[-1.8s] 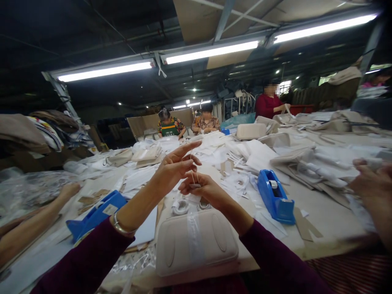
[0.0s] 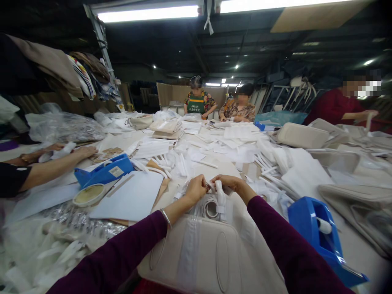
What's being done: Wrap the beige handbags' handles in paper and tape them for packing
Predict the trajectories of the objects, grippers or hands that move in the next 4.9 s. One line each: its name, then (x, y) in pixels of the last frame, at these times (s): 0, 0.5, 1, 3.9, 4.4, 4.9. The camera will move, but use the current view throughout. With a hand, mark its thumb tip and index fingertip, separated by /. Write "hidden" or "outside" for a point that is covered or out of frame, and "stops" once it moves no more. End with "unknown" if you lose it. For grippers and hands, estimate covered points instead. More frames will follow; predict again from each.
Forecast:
beige handbag: (193, 249) (193, 249) (193, 249) (183, 246) (183, 215) (186, 235)
brown hang tag with string: (211, 185) (224, 178) (214, 175) hidden hidden hidden
left hand: (207, 189)/(205, 187) (213, 179)/(210, 177) (208, 180)/(207, 172) (166, 225)/(171, 216) (171, 225)/(172, 204) (161, 223)/(159, 204)
right hand: (215, 188)/(209, 188) (221, 168)/(216, 173) (216, 177)/(215, 176) unknown

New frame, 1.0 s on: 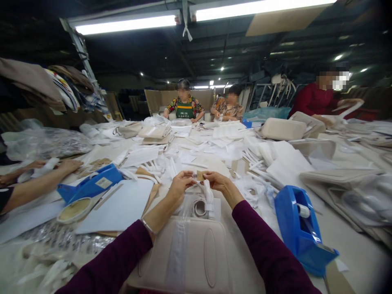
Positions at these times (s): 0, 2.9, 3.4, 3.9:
beige handbag: (186, 249) (171, 249) (171, 219) (175, 238)
left hand: (194, 181)/(193, 174) (153, 230)/(160, 221) (156, 230)/(161, 209) (150, 230)/(147, 211)

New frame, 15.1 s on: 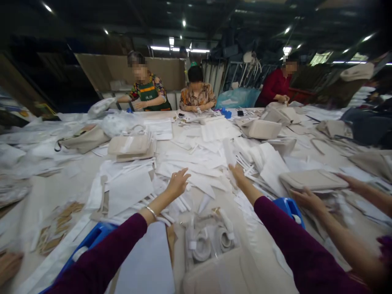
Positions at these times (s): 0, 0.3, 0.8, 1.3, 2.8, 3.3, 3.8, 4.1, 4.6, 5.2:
beige handbag: (214, 272) (214, 272) (239, 261) outside (263, 290) (270, 293) (268, 287) (265, 290) outside outside
white foam sheet: (231, 157) (249, 182) (258, 224) (285, 258) (270, 238) (268, 268) (260, 271) (267, 276) (262, 263) hidden
left hand: (185, 181)/(191, 175) (186, 217)/(192, 211) (234, 233)/(247, 230) (263, 252)/(253, 248) (253, 242)/(246, 248) (254, 242)/(248, 249) (253, 242)/(248, 249) (254, 242)/(253, 238) (259, 254)/(262, 252) (253, 247)/(248, 249)
right hand: (229, 161)/(230, 164) (248, 191)/(245, 194) (261, 235)/(260, 220) (292, 276)/(286, 256) (268, 250)/(270, 234) (265, 253)/(258, 233) (245, 250)/(238, 236) (257, 257)/(248, 239) (266, 273)/(266, 269) (263, 266)/(258, 243)

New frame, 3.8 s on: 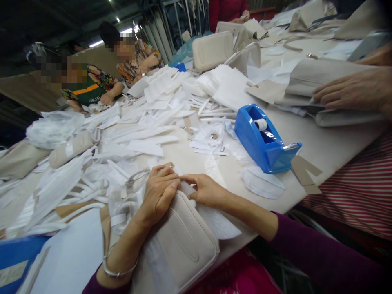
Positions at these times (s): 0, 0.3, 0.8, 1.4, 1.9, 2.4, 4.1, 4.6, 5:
beige handbag: (178, 241) (180, 245) (170, 266) (164, 265) outside (168, 277) (134, 261) (154, 228) (151, 246)
white foam sheet: (211, 216) (215, 220) (203, 206) hidden hidden hidden hidden hidden hidden
left hand: (176, 183)/(178, 196) (187, 182)/(195, 179) (187, 194)/(202, 191) (190, 190)/(191, 196) (125, 214)/(119, 189) (140, 268)/(119, 244) (148, 278)/(156, 246) (101, 201)/(112, 199) (142, 146)/(125, 148)
right hand: (187, 199)/(174, 186) (198, 201)/(182, 182) (212, 216)/(207, 211) (192, 209)/(186, 181) (171, 218)/(177, 185) (190, 208)/(196, 173) (123, 249)/(140, 248) (132, 244)/(149, 236) (126, 237)/(131, 243)

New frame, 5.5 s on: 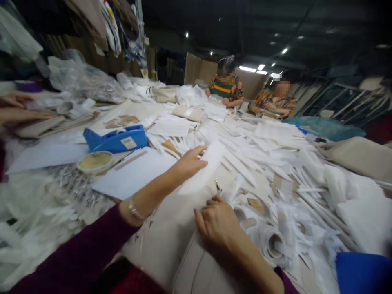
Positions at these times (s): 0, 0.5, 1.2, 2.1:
beige handbag: (211, 270) (202, 277) (201, 273) (204, 277)
white foam sheet: (203, 167) (165, 269) (179, 262) (186, 243)
left hand: (208, 166)/(209, 152) (183, 250)/(198, 222) (195, 242)/(210, 214) (183, 246)/(182, 251)

